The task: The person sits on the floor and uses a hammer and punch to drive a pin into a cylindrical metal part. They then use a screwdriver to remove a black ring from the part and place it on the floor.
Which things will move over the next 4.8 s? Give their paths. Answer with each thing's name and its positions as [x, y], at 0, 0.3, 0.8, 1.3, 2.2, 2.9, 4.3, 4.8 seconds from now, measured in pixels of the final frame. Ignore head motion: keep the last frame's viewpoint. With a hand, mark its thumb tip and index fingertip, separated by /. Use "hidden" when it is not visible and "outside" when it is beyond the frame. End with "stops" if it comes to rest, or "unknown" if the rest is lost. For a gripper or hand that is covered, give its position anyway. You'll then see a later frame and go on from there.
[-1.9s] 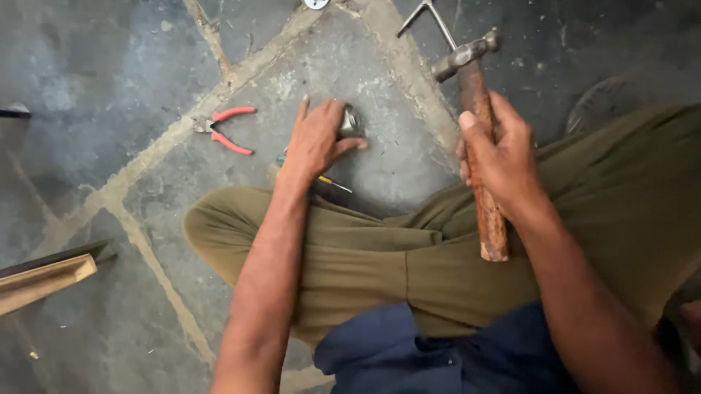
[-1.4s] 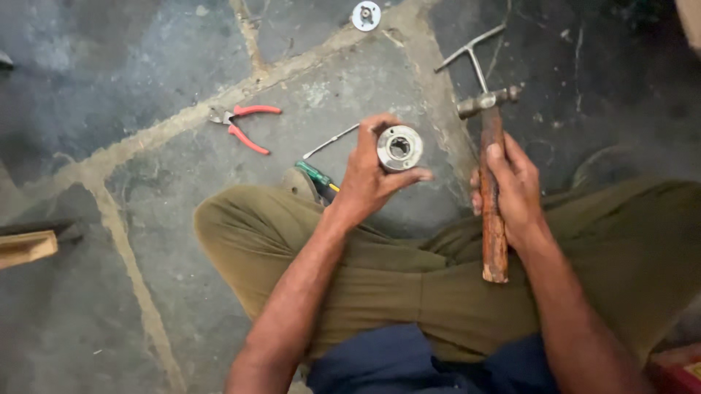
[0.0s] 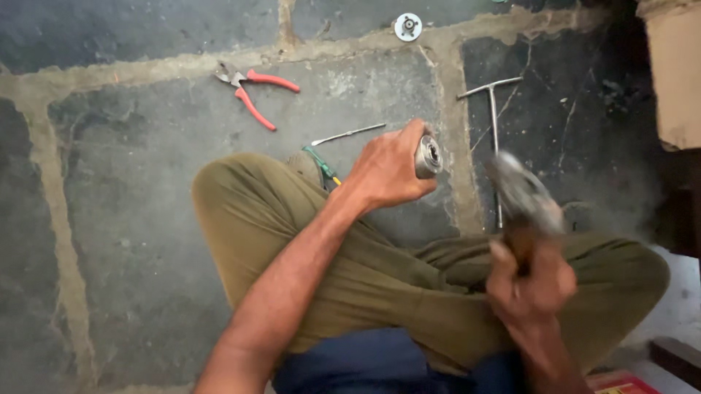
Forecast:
wooden-handled hammer: [526, 224] [472, 193] [499, 199] [457, 206] [446, 197] [421, 174] [438, 183] [438, 183]
cylindrical metal housing: [425, 156] [423, 166] [439, 167] [433, 168] [436, 161] [414, 104] [420, 117] [414, 122]
steel T-handle wrench: [495, 140] [495, 140] [495, 140] [495, 140] [495, 140] [495, 140] [490, 186] [444, 182]
left hand: [431, 180]/[425, 137] [428, 185]/[423, 141] [429, 177]/[428, 138] [425, 166]/[421, 133] [415, 169]/[420, 137] [352, 89]/[377, 102] [416, 127]/[393, 96] [415, 127]/[391, 98]
right hand: [497, 241]/[515, 230] [464, 215]/[494, 177] [485, 218]/[523, 180] [450, 227]/[480, 182] [441, 228]/[462, 182] [416, 183]/[429, 159] [466, 249]/[483, 220] [453, 248]/[464, 219]

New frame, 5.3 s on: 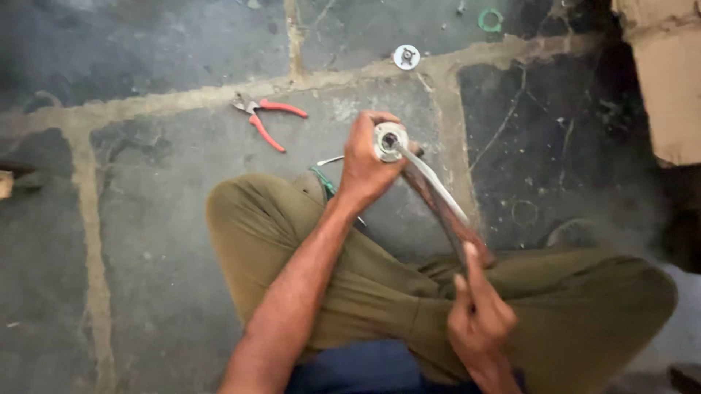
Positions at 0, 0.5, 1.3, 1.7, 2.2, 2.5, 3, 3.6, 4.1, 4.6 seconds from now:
cylindrical metal housing: [390, 142] [384, 141] [387, 166] [346, 149] stops
steel T-handle wrench: [444, 219] [481, 223] [487, 146] [474, 153] [467, 154] stops
copper coil on white spool: hidden hidden [315, 151] [320, 144] [326, 105] [336, 43] outside outside outside outside
left hand: [412, 148]/[390, 124] [408, 143]/[386, 119] [396, 175]/[377, 143] [327, 140]/[289, 125] [330, 76]/[328, 87] [302, 18]/[254, 45] [320, 79]/[296, 75] [319, 79]/[302, 75] stops
right hand: [464, 280]/[473, 255] [483, 284]/[489, 267] [489, 189]/[495, 175] [472, 192]/[480, 176] [462, 190]/[473, 176] [462, 189]/[475, 172] [458, 194]/[471, 176] stops

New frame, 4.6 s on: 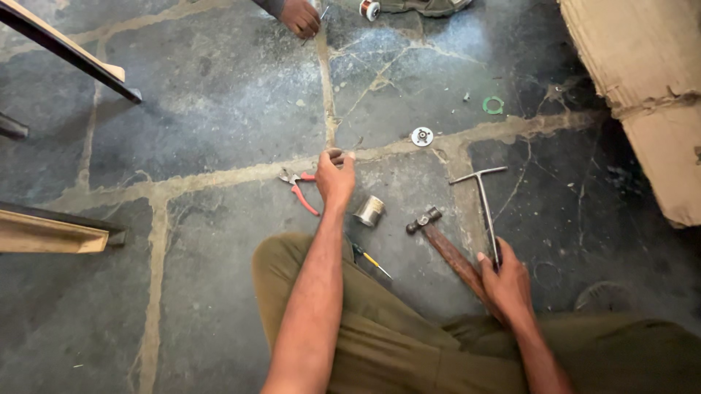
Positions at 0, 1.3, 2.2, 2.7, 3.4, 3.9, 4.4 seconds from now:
cylindrical metal housing: [370, 211] [370, 211] [381, 194] [456, 243] [485, 248] [535, 269] [512, 269]
round metal disc with holes: [422, 136] [422, 136] [422, 136] [422, 136] [422, 137] [419, 190] [431, 221]
left hand: [352, 152]/[338, 149] [278, 119]/[308, 131] [392, 208]/[376, 180] [450, 261]/[463, 227] [421, 147]/[422, 128] [395, 185]/[422, 177] [417, 208]/[432, 210]
right hand: [483, 255]/[496, 238] [422, 308]/[451, 312] [444, 284]/[453, 279] [460, 265]/[468, 241] [482, 255]/[475, 249] [547, 265]/[489, 243] [535, 266]/[489, 244]

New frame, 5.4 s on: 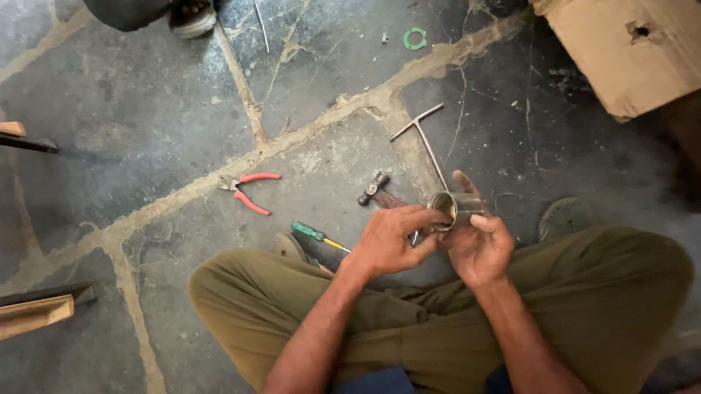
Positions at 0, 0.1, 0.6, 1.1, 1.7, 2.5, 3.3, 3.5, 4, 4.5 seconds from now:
cylindrical metal housing: [456, 210] [456, 210] [485, 208] [473, 222] [474, 217] [427, 218] [492, 248] [496, 265] [492, 277] [476, 281]
round metal disc with holes: [415, 238] [417, 239] [400, 227] [386, 211] [397, 220] [402, 227] [407, 246] [404, 249] [403, 250] [400, 242]
black ring: hidden hidden [482, 206] [474, 216] [477, 214] hidden [483, 238] [484, 260] [480, 271] [469, 272]
left hand: [437, 238]/[447, 219] [440, 240]/[451, 221] [407, 203]/[419, 196] [365, 179]/[412, 169] [397, 193]/[423, 177] [404, 190]/[441, 195] [469, 269]/[460, 214] [469, 282]/[461, 224] [461, 292]/[458, 235] [445, 290]/[455, 239]
right hand: [479, 219]/[455, 173] [481, 220]/[458, 176] [515, 207]/[467, 170] [508, 216]/[464, 175] [520, 209]/[481, 220] [413, 241]/[458, 209] [525, 253]/[484, 234] [517, 261]/[476, 241] [502, 260]/[463, 242] [496, 260]/[459, 242]

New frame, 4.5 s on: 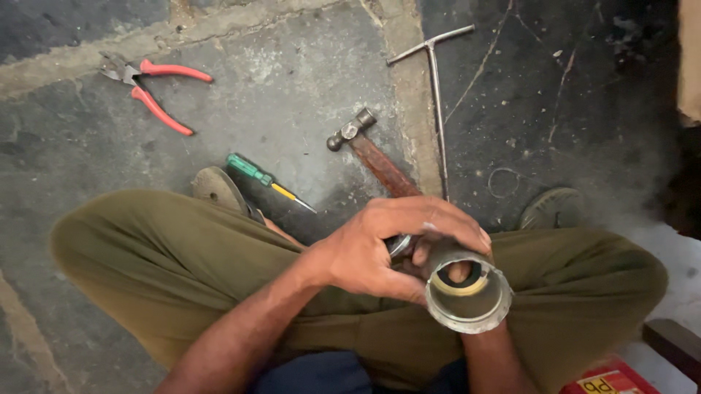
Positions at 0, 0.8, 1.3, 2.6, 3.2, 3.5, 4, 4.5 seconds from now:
cylindrical metal housing: [466, 287] [439, 190] [392, 127] [363, 159] [308, 119] [345, 149] [367, 176] [365, 173]
round metal disc with holes: [398, 245] [403, 188] [363, 146] hidden hidden hidden hidden hidden
green and yellow screwdriver: [271, 183] [271, 183] [271, 183] [405, 245] [455, 224] [420, 270] [392, 245] [405, 262]
black ring: [460, 274] [413, 178] [384, 120] [357, 148] [305, 115] [341, 139] [358, 162] [359, 158]
left hand: [434, 302]/[464, 244] [418, 213]/[438, 164] [396, 156]/[391, 96] [370, 165]/[368, 131] [354, 130]/[327, 103] [366, 146]/[346, 122] [375, 175]/[370, 144] [375, 173]/[373, 140]
right hand: [488, 259]/[444, 222] [397, 220]/[439, 191] [445, 208]/[462, 190] [396, 212]/[429, 226] [456, 208]/[489, 214] [423, 247]/[467, 258] [391, 217]/[417, 222] [396, 234]/[432, 239]

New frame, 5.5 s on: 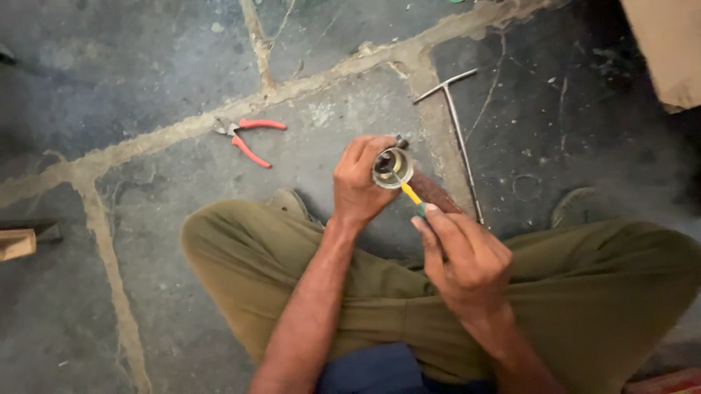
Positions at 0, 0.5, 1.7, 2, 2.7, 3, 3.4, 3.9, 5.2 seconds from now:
cylindrical metal housing: [392, 167] [396, 175] [376, 154] [391, 165] [375, 157] [375, 164] [367, 172] [365, 175] [373, 160]
green and yellow screwdriver: [418, 204] [417, 204] [447, 198] [471, 183] [454, 190] [458, 194] [467, 203] stops
black ring: [384, 163] [390, 169] hidden hidden [432, 161] [433, 163] [499, 123] [523, 150] [522, 137]
left hand: [403, 165]/[391, 142] [406, 174]/[399, 147] [404, 156]/[382, 132] [408, 165]/[391, 139] [386, 166]/[366, 150] [380, 179]/[366, 159] [377, 189]/[361, 160] [379, 199]/[355, 149] [388, 171]/[375, 140]
right hand: [420, 223]/[430, 209] [419, 216]/[428, 204] [450, 217]/[466, 207] [481, 200]/[499, 189] [463, 178]/[461, 160] [434, 161]/[433, 154] [504, 140]/[512, 137] [539, 157]/[577, 149] [505, 159]/[544, 118]

